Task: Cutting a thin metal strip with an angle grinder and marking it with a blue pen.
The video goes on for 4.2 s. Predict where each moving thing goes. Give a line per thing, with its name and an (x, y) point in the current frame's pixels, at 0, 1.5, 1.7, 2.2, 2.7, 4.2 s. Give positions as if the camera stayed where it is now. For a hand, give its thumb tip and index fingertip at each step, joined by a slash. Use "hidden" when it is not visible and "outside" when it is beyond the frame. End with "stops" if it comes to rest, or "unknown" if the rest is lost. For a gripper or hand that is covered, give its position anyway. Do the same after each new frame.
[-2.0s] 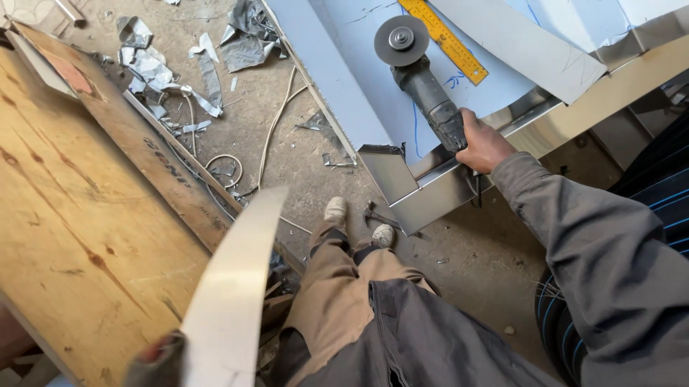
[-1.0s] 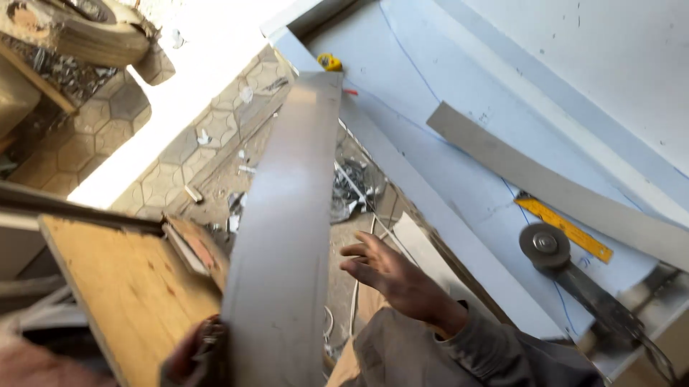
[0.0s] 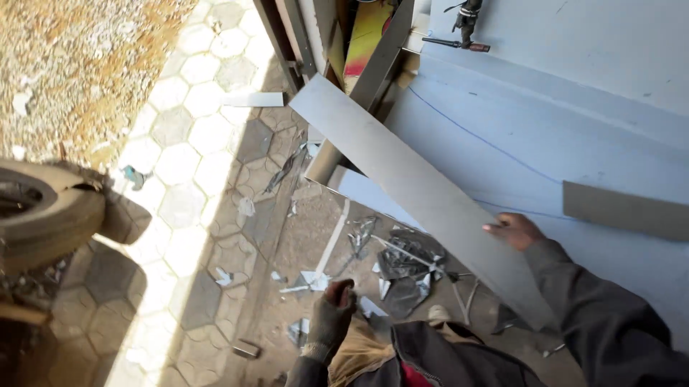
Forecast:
long flat metal strip: (425, 196) (287, 114) (248, 70) outside stops
blue marker pen: hidden hidden hidden (248, 78) (261, 61) (263, 43)
left hand: (354, 290)/(355, 282) (256, 59)/(261, 49) (270, 53)/(270, 50) (254, 37)/(272, 51) (265, 38)/(279, 45) (288, 18)/(297, 29)
right hand: (483, 226)/(499, 226) (243, 232)/(243, 238) (226, 220)/(228, 227) (230, 94)/(245, 99) (259, 72)/(257, 83) (276, 34)/(266, 35)

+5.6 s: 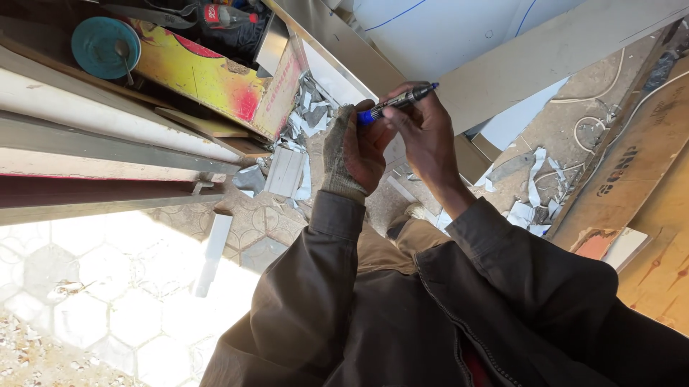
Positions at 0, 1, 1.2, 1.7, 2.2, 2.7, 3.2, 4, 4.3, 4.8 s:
blue marker pen: (398, 102) (426, 103) (426, 105) (405, 121) (404, 128) (405, 128) (408, 119) stops
left hand: (348, 118)/(367, 107) (323, 128)/(322, 125) (338, 138)/(341, 138) (361, 153)/(364, 145) (355, 146)/(359, 144) (358, 146)/(364, 146) (361, 136)/(367, 136) (354, 138)/(369, 139) stops
right hand: (391, 108)/(392, 95) (430, 90)/(437, 80) (421, 100)/(414, 89) (390, 120)/(385, 121) (382, 131)/(384, 129) (382, 130)/(385, 128) (385, 121)/(388, 118) (386, 121)/(392, 119) (382, 126)/(389, 121) (386, 128)/(391, 124)

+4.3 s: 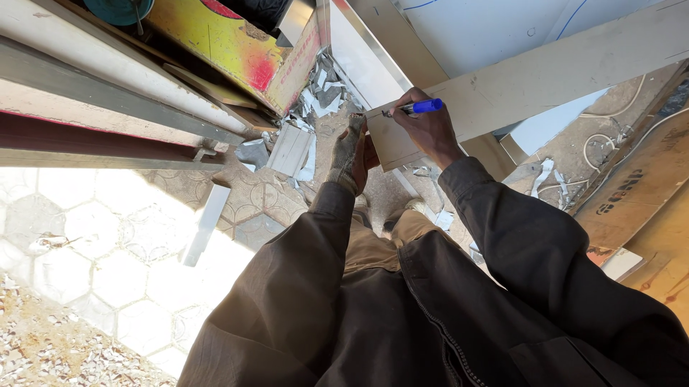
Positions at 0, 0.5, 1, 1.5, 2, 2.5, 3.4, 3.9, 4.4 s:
blue marker pen: (415, 108) (417, 108) (439, 149) (441, 155) (525, 159) outside outside outside outside
left hand: (355, 122)/(374, 123) (359, 122)/(372, 123) (360, 116)/(377, 117) (360, 114)/(376, 121) (374, 75)/(362, 60) (492, 123)/(480, 88) (497, 163)/(484, 117) (498, 161)/(487, 115) (499, 157)/(489, 111)
right hand: (391, 111)/(399, 108) (395, 115)/(401, 111) (417, 151)/(423, 150) (419, 156)/(426, 154) (501, 147)/(506, 148) (674, 82)/(678, 78) (683, 12)/(679, 15) outside outside

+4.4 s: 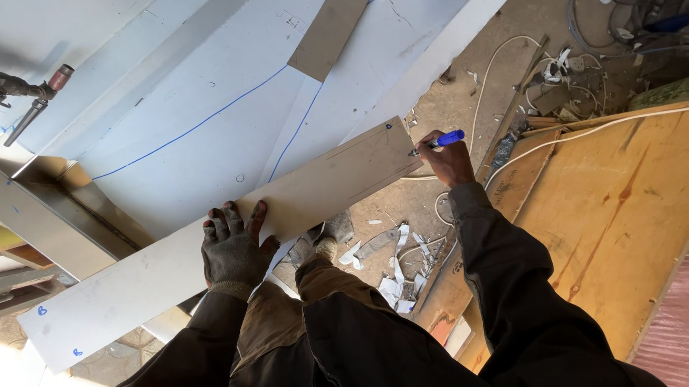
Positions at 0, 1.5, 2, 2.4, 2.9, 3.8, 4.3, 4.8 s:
long flat metal strip: (254, 224) (254, 224) (254, 224) (254, 224) (254, 224) (312, 186) (319, 191) (311, 183)
blue marker pen: (438, 143) (413, 144) (412, 138) (416, 143) (364, 154) (245, 204) (253, 204) (253, 202)
left hand: (278, 240)/(261, 202) (283, 224)/(267, 197) (280, 222)/(262, 197) (277, 221)/(260, 195) (192, 209)/(189, 190) (171, 243)/(164, 230) (200, 239)/(194, 226) (195, 234)/(191, 225)
right hand: (419, 147)/(421, 147) (391, 136)/(393, 137) (391, 134)/(394, 134) (393, 141)/(396, 140) (338, 153)/(346, 149) (218, 213)/(224, 210) (229, 210)/(234, 207) (232, 215)/(240, 214)

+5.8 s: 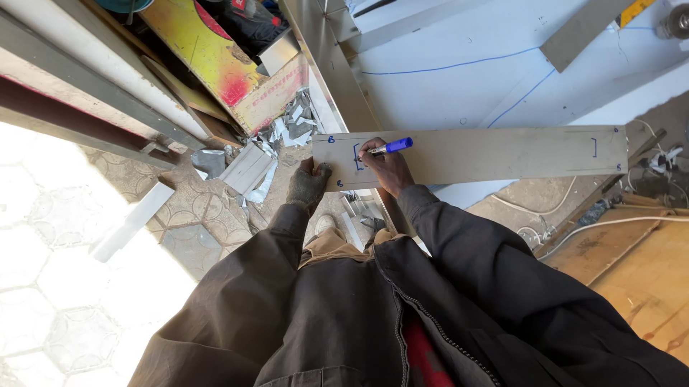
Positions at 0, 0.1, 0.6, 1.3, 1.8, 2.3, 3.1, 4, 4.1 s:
blue marker pen: (385, 148) (383, 150) (378, 153) (409, 155) (365, 156) (358, 161) (365, 157) (357, 164) (357, 164)
left hand: (327, 166)/(321, 159) (329, 167)/(322, 160) (329, 168)/(325, 162) (327, 172)/(322, 167) (312, 162)/(314, 156) stops
right hand: (360, 156)/(361, 155) (357, 158)/(359, 156) (354, 160)/(357, 156) (383, 158)/(386, 159) (344, 170)/(348, 167) (338, 172)/(338, 167) (341, 167)/(341, 162) (337, 178)/(335, 173) (336, 177)/(336, 173)

